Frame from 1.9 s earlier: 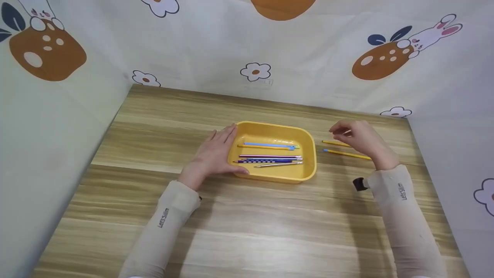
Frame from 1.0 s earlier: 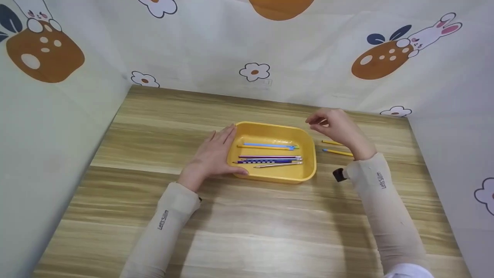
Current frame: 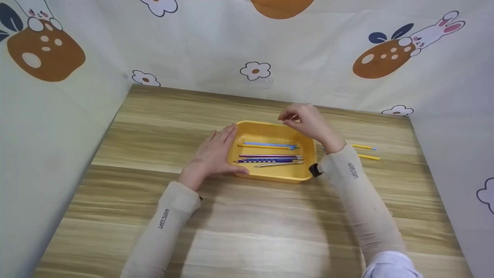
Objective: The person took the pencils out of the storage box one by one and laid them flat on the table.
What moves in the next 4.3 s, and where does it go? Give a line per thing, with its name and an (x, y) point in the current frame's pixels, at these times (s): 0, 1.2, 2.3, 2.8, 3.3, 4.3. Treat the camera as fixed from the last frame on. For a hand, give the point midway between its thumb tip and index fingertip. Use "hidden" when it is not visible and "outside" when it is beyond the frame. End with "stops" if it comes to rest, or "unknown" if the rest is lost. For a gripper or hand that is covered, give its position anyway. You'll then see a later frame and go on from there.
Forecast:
right hand: (279, 123) (259, 132) (252, 147) (259, 159) stops

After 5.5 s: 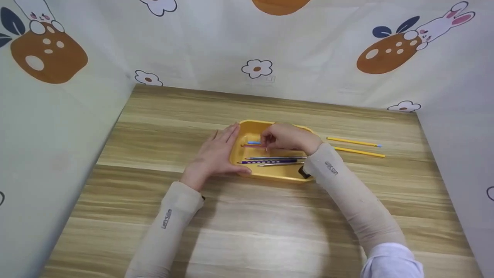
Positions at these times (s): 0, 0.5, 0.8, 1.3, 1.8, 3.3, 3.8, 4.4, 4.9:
red pencil with eraser: (274, 147) (279, 142) (287, 140) (306, 141) (327, 144) (356, 154) (359, 157) (359, 162) (359, 162)
right hand: (262, 151) (267, 145) (275, 143) (295, 144) (315, 146) (342, 156) (344, 159) stops

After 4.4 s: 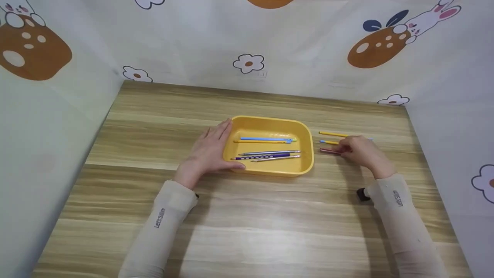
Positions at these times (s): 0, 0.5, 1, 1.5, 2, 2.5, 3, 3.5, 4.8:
right hand: (337, 155) (338, 155) (338, 154) (335, 151) (333, 147) (330, 143) (324, 137) (317, 131) (286, 122)

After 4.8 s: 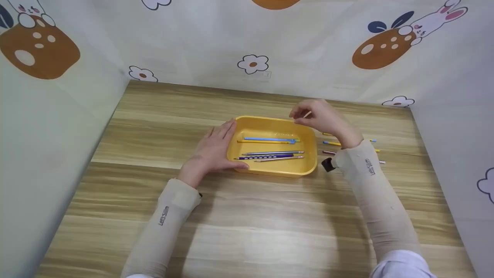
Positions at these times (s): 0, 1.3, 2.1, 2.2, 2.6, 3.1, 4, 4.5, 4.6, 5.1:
blue pencil with eraser: (272, 153) (272, 153) (272, 153) (272, 153) (272, 153) (273, 153) (269, 143) (269, 137) (269, 137) (273, 132)
right hand: (290, 123) (253, 136) (251, 141) (252, 144) (256, 153) (260, 153) (258, 145) (258, 138) (258, 137) (261, 131)

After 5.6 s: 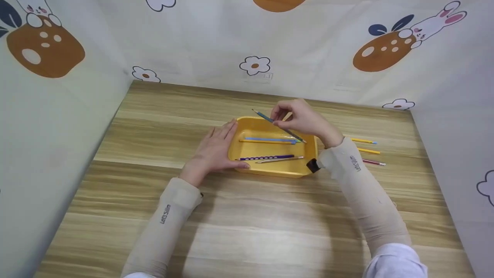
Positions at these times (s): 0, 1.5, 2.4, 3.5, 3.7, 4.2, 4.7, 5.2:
blue pencil with eraser: (279, 126) (322, 133) (345, 147) (355, 159) (355, 162) (355, 166) stops
right hand: (270, 125) (314, 132) (335, 144) (347, 159) (346, 162) (344, 166) stops

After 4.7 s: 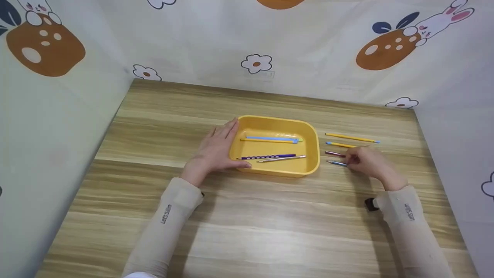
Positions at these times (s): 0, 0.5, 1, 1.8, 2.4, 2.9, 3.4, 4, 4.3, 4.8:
right hand: (346, 167) (345, 168) (342, 163) (340, 154) (332, 146) (322, 141) (308, 135) (291, 126) (280, 122) (262, 120)

